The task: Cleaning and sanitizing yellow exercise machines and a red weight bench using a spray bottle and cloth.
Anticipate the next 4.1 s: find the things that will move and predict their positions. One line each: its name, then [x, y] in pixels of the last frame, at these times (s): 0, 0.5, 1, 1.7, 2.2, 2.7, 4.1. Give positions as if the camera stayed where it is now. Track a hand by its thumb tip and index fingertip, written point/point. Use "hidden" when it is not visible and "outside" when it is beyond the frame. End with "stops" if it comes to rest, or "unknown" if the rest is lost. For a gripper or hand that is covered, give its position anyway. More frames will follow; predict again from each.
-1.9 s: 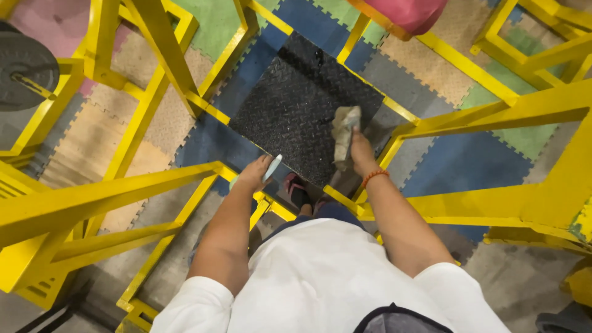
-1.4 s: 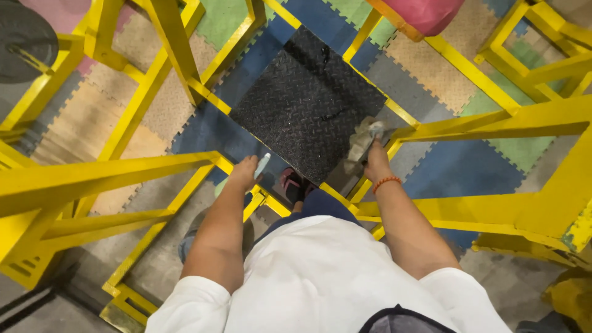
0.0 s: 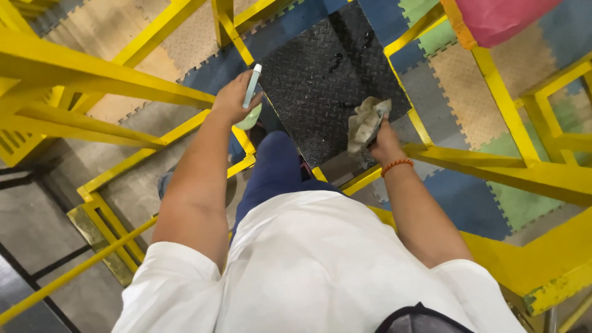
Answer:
pale green spray bottle: [250, 98] [263, 86] [271, 60] [269, 66] [277, 78] [280, 94] [300, 89]
dirty gray cleaning cloth: [367, 123] [363, 120] [348, 107] [340, 114] [337, 127] [332, 122] [350, 107]
left hand: [261, 97]/[254, 74] [273, 87]/[271, 63] [275, 67]/[285, 49] [269, 72]/[284, 59] [276, 88]/[290, 72] [280, 100]/[290, 88] [298, 93]/[308, 86]
right hand: [386, 111]/[374, 119] [381, 105]/[371, 116] [366, 97]/[356, 112] [355, 112]/[349, 120] [339, 139]/[341, 138] [340, 120]/[339, 125] [338, 110]/[349, 99]

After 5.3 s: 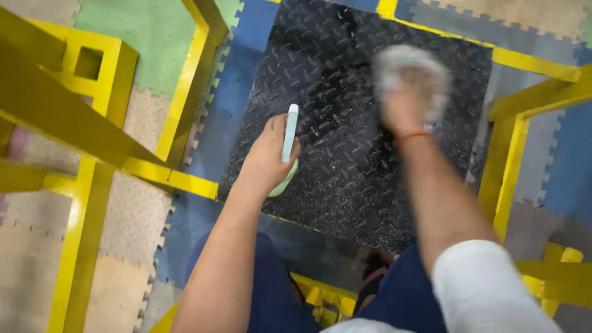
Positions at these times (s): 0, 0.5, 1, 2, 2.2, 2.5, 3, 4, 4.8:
pale green spray bottle: [289, 148] [295, 127] [296, 112] [294, 111] [313, 110] [316, 128] [296, 130] [233, 125] [299, 139]
dirty gray cleaning cloth: [411, 81] [320, 75] [470, 74] [448, 67] [464, 100] [360, 131] [436, 110] [307, 95] [358, 170]
left hand: [297, 140]/[290, 117] [304, 120]/[295, 99] [303, 113]/[304, 88] [304, 106]/[302, 83] [319, 115]/[322, 93] [327, 129]/[334, 106] [307, 130]/[314, 103] [241, 129]/[237, 101] [303, 147]/[318, 119]
right hand: [392, 94]/[396, 88] [310, 92]/[314, 91] [455, 84]/[464, 76] [433, 80]/[447, 59] [445, 106]/[469, 92] [348, 146]/[358, 131] [420, 125]/[432, 107] [304, 114]/[294, 94] [369, 192]/[357, 183]

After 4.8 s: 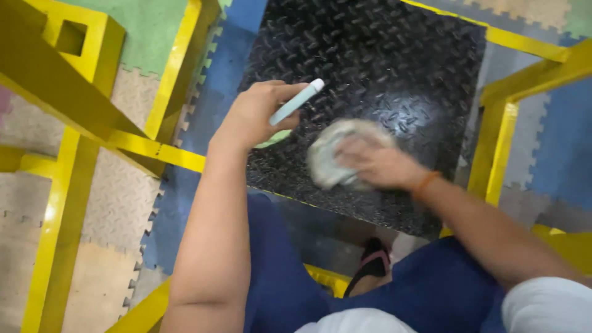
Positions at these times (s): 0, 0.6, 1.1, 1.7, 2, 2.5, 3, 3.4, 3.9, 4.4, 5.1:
pale green spray bottle: [287, 113] [350, 128] [375, 125] [396, 120] [391, 120] [362, 87] [345, 90] [401, 124] [436, 129] [446, 123] [481, 124]
dirty gray cleaning cloth: [348, 154] [362, 183] [373, 189] [420, 197] [440, 127] [376, 106] [387, 56] [442, 80] [492, 183] [487, 141] [468, 171]
left hand: [291, 121]/[307, 93] [359, 135]/[374, 112] [380, 134]/[398, 113] [410, 126]/[414, 99] [408, 122]/[409, 97] [378, 79]/[366, 58] [362, 84]/[354, 70] [415, 128]/[426, 99] [450, 127]/[459, 110] [455, 122]/[470, 106] [489, 120]/[500, 104]
right hand: [359, 175]/[347, 166] [374, 191]/[361, 180] [383, 209]/[363, 190] [431, 224]/[410, 207] [436, 155]/[431, 121] [364, 117]/[360, 100] [370, 70]/[376, 45] [427, 95]/[433, 70] [476, 179]/[489, 170] [474, 150]/[489, 136] [459, 168]/[477, 160]

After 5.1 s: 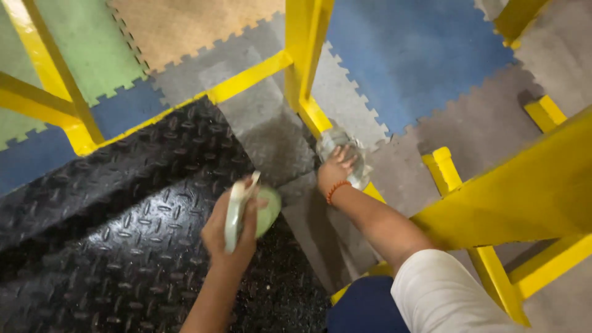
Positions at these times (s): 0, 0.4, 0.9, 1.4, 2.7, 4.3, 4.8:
pale green spray bottle: [248, 213] [306, 198] [314, 195] [312, 193] [294, 171] [389, 166] outside
dirty gray cleaning cloth: [342, 157] [329, 125] [338, 130] [391, 190] [269, 89] hidden hidden
left hand: [254, 200]/[247, 180] [321, 187]/[316, 173] [322, 193]/[316, 176] [322, 189]/[313, 174] [309, 165]/[287, 151] [548, 162]/[537, 70] outside
right hand: [334, 162]/[340, 144] [325, 138]/[319, 119] [335, 143]/[335, 123] [384, 190]/[402, 191] [291, 96]/[286, 93] unknown

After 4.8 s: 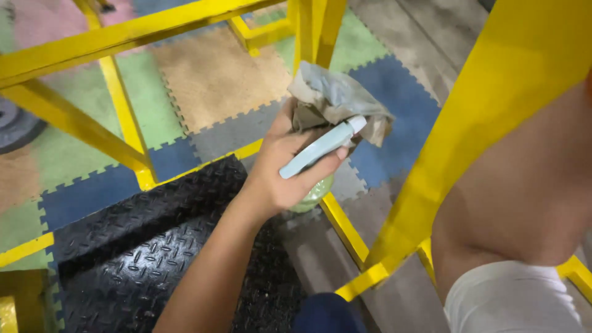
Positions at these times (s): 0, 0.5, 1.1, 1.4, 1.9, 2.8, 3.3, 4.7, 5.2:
pale green spray bottle: [316, 162] [348, 132] [510, 8] outside hidden hidden hidden hidden hidden
dirty gray cleaning cloth: [339, 102] [362, 79] outside outside outside hidden hidden outside outside
left hand: [339, 159]/[345, 138] [368, 130]/[371, 109] outside outside unknown
right hand: [468, 16]/[474, 6] outside unknown

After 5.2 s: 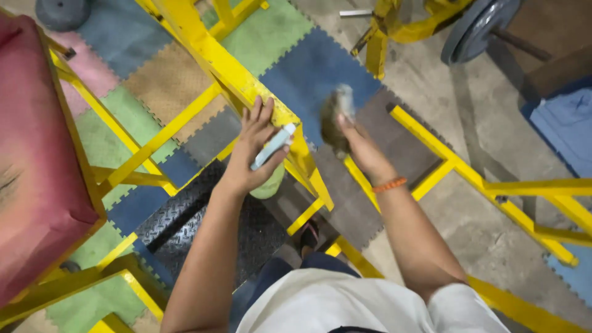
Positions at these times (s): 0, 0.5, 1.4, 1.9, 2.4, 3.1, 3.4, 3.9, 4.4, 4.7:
pale green spray bottle: [271, 162] [274, 157] [290, 177] [356, 325] outside outside [430, 312] [449, 244] [460, 245] [462, 248]
dirty gray cleaning cloth: [338, 118] [316, 168] [370, 203] outside outside outside outside [454, 253] [452, 258] [454, 260]
left hand: [289, 150]/[290, 136] [290, 151]/[289, 132] [300, 180]/[304, 162] outside/[400, 325] outside outside [455, 332]/[481, 320] [468, 258]/[496, 236] [479, 250]/[502, 240] [481, 255]/[504, 243]
right hand: [337, 116]/[332, 117] [321, 170]/[322, 169] [395, 210]/[400, 194] outside outside outside outside/[495, 319] [467, 264]/[470, 247] [459, 267]/[466, 253] [463, 271]/[470, 256]

